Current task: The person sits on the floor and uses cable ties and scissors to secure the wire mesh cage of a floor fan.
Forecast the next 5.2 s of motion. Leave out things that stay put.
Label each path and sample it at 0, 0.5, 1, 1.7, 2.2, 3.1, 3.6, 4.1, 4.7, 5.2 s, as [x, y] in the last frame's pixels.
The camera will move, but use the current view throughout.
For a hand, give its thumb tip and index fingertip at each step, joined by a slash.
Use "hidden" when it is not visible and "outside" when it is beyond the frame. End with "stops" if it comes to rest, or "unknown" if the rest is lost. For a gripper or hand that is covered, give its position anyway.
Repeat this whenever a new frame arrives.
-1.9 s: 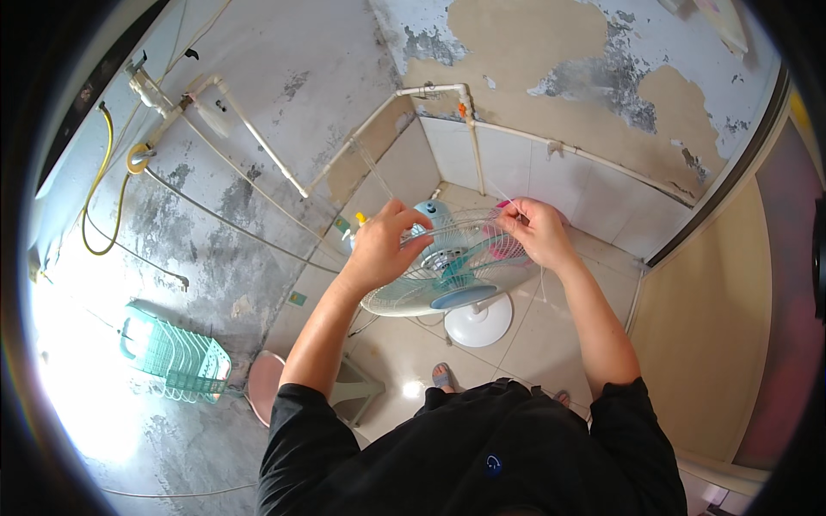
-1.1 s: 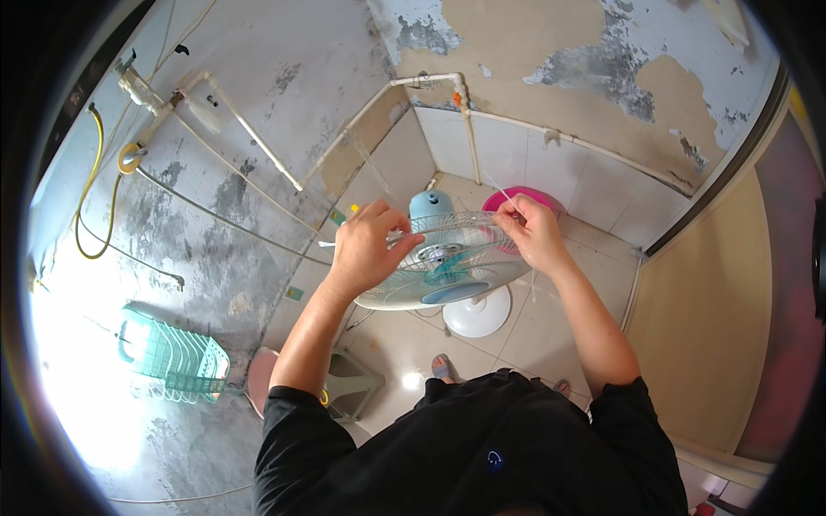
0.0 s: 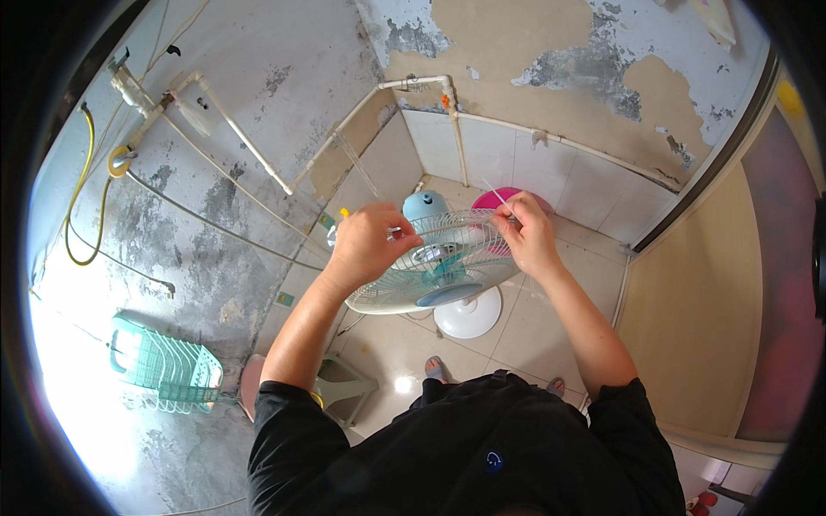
front wire fan grille with blue center cap: [448, 294] [470, 331] [470, 331] [470, 331] [470, 331] [470, 331] [536, 328] [519, 327] [571, 301] [633, 232]
white cable tie: [505, 204] [499, 211] [515, 267] [587, 349] [587, 345] [586, 341] [583, 343] [578, 346] [647, 302] [645, 274]
small bunch of white cable ties: [387, 231] [389, 226] [372, 237] hidden hidden hidden [513, 326] hidden hidden [529, 251]
left hand: [418, 240]/[406, 237] [409, 231]/[400, 228] [411, 236]/[407, 229] [529, 317]/[525, 316] [541, 313]/[537, 314] [523, 332]/[518, 328] [515, 328]/[510, 325] [502, 341]/[498, 341] [519, 320]/[514, 328] [560, 249]/[563, 246]
right hand: [495, 219]/[502, 214] [496, 227]/[499, 223] [515, 280]/[502, 278] [574, 349]/[570, 353] [600, 353]/[599, 357] [581, 340]/[575, 345] [581, 340]/[577, 342] [579, 321]/[574, 322] [651, 302]/[647, 299] [651, 269]/[645, 269]

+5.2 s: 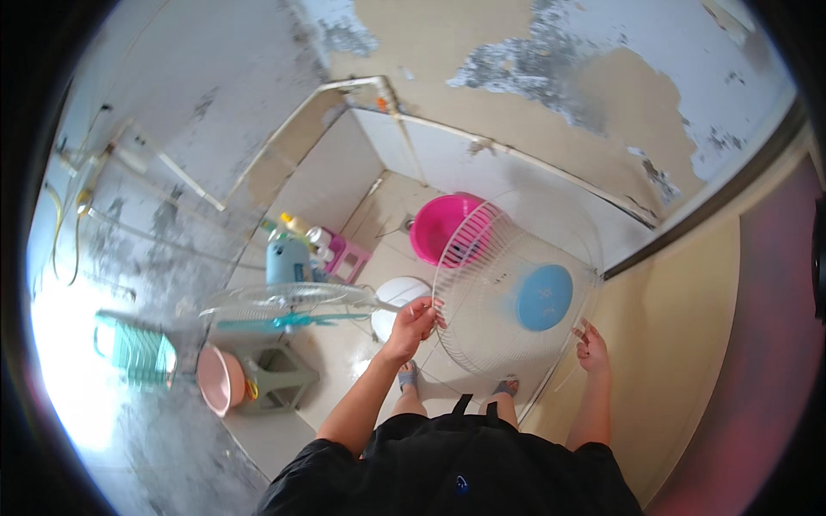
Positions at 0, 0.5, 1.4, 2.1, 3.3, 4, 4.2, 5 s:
front wire fan grille with blue center cap: [542, 297] [306, 380] [213, 371] [204, 386] [218, 379] [226, 372] [219, 373] [221, 358]
white cable tie: [581, 328] [476, 284] [290, 341] [285, 360] [252, 315] [266, 308] [259, 315] [257, 246]
small bunch of white cable ties: [391, 307] [327, 317] [210, 329] [214, 327] [223, 316] [202, 328] stops
left hand: [432, 308]/[438, 303] [334, 360]/[345, 355] [228, 320]/[230, 315] [231, 316]/[228, 298] [239, 313]/[233, 296] [261, 328]/[236, 302] stops
right hand: [590, 324]/[583, 321] [482, 298]/[473, 307] [293, 349]/[297, 344] [269, 335]/[273, 336] [253, 314]/[258, 315] [263, 314]/[261, 292] [276, 339]/[269, 323] [249, 248]/[244, 234]

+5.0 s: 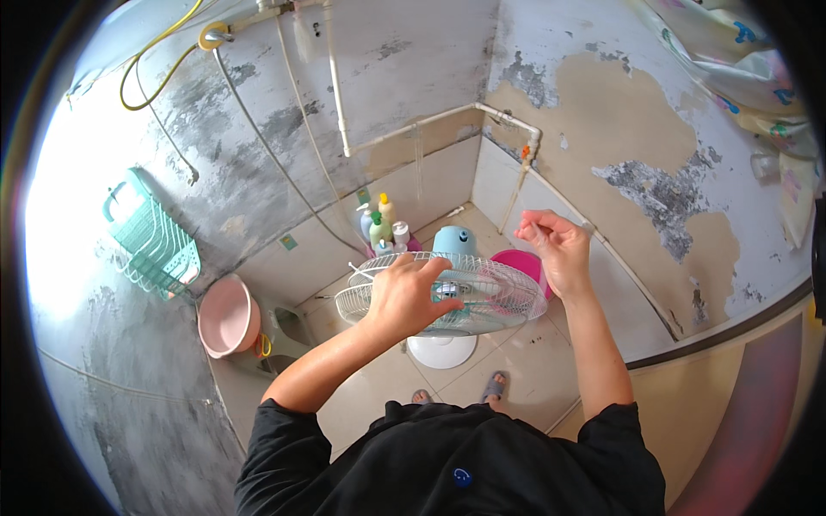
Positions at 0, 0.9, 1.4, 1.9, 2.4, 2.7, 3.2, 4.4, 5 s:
front wire fan grille with blue center cap: [445, 322] [465, 315] [463, 314] [463, 317] [461, 318] [463, 312] [474, 314] [464, 303] [465, 302]
blue and white pedestal fan: [449, 285] [462, 281] [460, 279] [460, 282] [462, 281] [464, 279] [461, 279] [454, 268] [456, 266]
white cable tie: [538, 235] [464, 173] [441, 203] [447, 211] [442, 202] [433, 202] [433, 225] stops
small bunch of white cable ties: [365, 273] [363, 276] [359, 278] [364, 273] [361, 260] [362, 261] [376, 255] [361, 251] [361, 249]
left hand: [454, 302]/[445, 268] [450, 310]/[443, 273] [449, 308]/[442, 277] [459, 310]/[440, 284] [464, 302]/[453, 286] [454, 287]/[452, 283] [432, 260]/[431, 256] [437, 233]/[435, 246] [437, 231]/[436, 243]
right hand: [527, 231]/[521, 215] [451, 231]/[445, 229] [444, 252]/[446, 251] [450, 266]/[453, 267] [449, 264]/[453, 268] [447, 265]/[454, 264] [440, 235]/[431, 232] [448, 233]/[430, 216] [448, 232]/[431, 217]

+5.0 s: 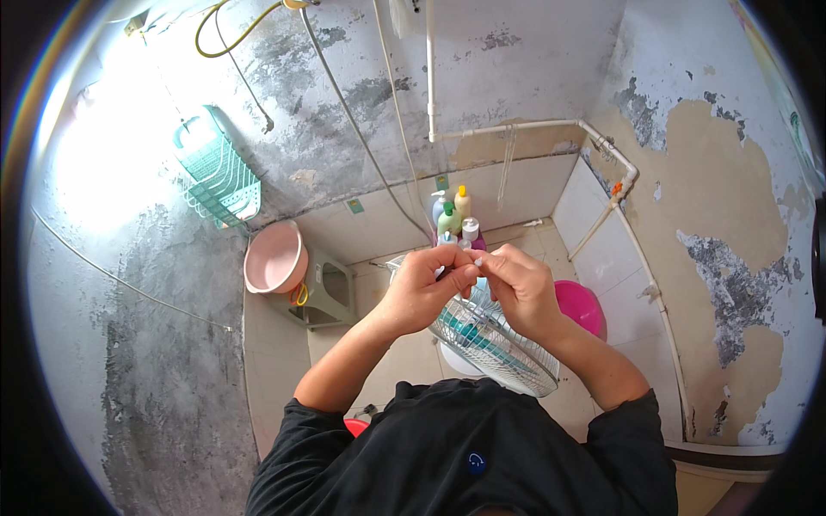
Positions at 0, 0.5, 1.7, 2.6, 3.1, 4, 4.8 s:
blue and white pedestal fan: [480, 315] [481, 319] [485, 331] [491, 321] [488, 324] [479, 331] [481, 323]
white cable tie: [478, 263] [476, 275] [468, 273] [510, 248] [493, 232] [492, 226] [512, 217]
small bunch of white cable ties: [388, 266] [392, 270] [390, 275] [408, 278] [406, 272] stops
left hand: [474, 272]/[470, 282] [476, 275]/[471, 278] [474, 276]/[470, 274] [483, 308]/[479, 303] [475, 309]/[471, 304] [477, 306]/[469, 298] [475, 320]/[465, 309]
right hand: [488, 273]/[474, 253] [483, 263]/[475, 271] [483, 270]/[484, 270] [544, 194]/[525, 206] [481, 297]/[483, 295] [474, 293]/[476, 292] [490, 265]/[488, 269]

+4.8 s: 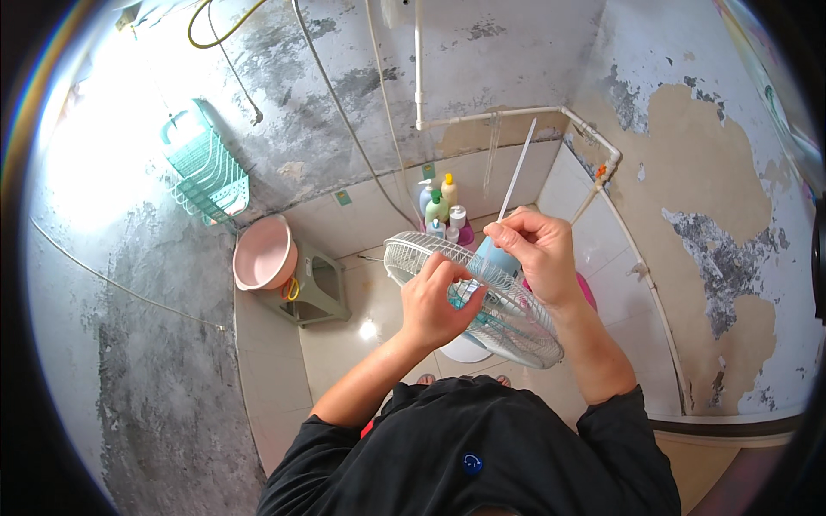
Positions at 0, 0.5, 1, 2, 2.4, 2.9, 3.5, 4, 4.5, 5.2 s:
white cable tie: [512, 184] [518, 234] [532, 255] [540, 204] [560, 240] [540, 200] [531, 226] [530, 208] [583, 261] [552, 238]
small bunch of white cable ties: [405, 245] [407, 251] [394, 252] [406, 248] [400, 246] [404, 245] [402, 267] [400, 272] [354, 276] [346, 325]
left hand: [478, 290]/[469, 279] [469, 293]/[470, 275] [468, 281]/[472, 272] [482, 286]/[479, 275] [478, 276]/[475, 271] [499, 279]/[492, 273] [495, 283]/[491, 281] [490, 293]/[487, 291] [361, 271]/[374, 270] [345, 318]/[365, 316]
right hand: [494, 230]/[491, 235] [517, 230]/[511, 236] [548, 242]/[537, 250] [498, 280]/[501, 274] [504, 267]/[504, 266] [502, 252]/[501, 253] [506, 248]/[502, 254] [501, 253]/[496, 262] [548, 300]/[546, 293] [410, 368]/[406, 364]

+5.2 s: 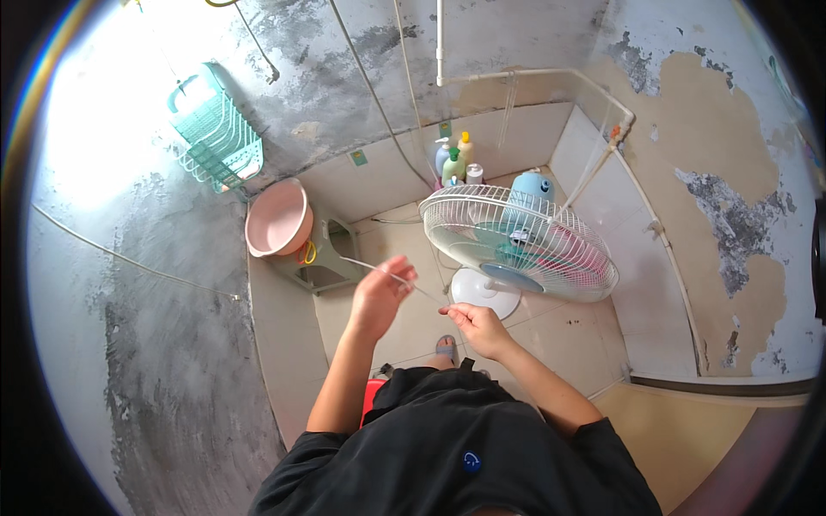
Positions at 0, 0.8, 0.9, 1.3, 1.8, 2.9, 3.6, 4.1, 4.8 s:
front wire fan grille with blue center cap: [511, 277] [511, 277] [511, 277] [511, 277] [511, 277] [511, 277] [511, 277] [532, 271] [536, 273]
small bunch of white cable ties: [383, 271] [406, 303] [405, 299] [403, 289] [414, 270] [433, 256] [458, 213] [464, 206] [467, 211]
white cable tie: [426, 294] [424, 317] [420, 313] [417, 302] [425, 283] [442, 307] [472, 271] [462, 265] [445, 276]
left hand: [382, 263]/[403, 262] [406, 300]/[414, 303] [405, 295]/[412, 298] [403, 286]/[409, 288] [410, 266]/[416, 271] [443, 277]/[448, 279] [467, 233]/[475, 233] [473, 226]/[472, 234] [475, 230]/[474, 235]
right hand: [450, 315]/[445, 312] [438, 327]/[438, 325] [431, 326]/[432, 325] [432, 315]/[431, 316] [437, 291]/[440, 287] [439, 303]/[441, 297] [471, 277]/[473, 277] [466, 267]/[468, 266] [467, 265]/[467, 266]

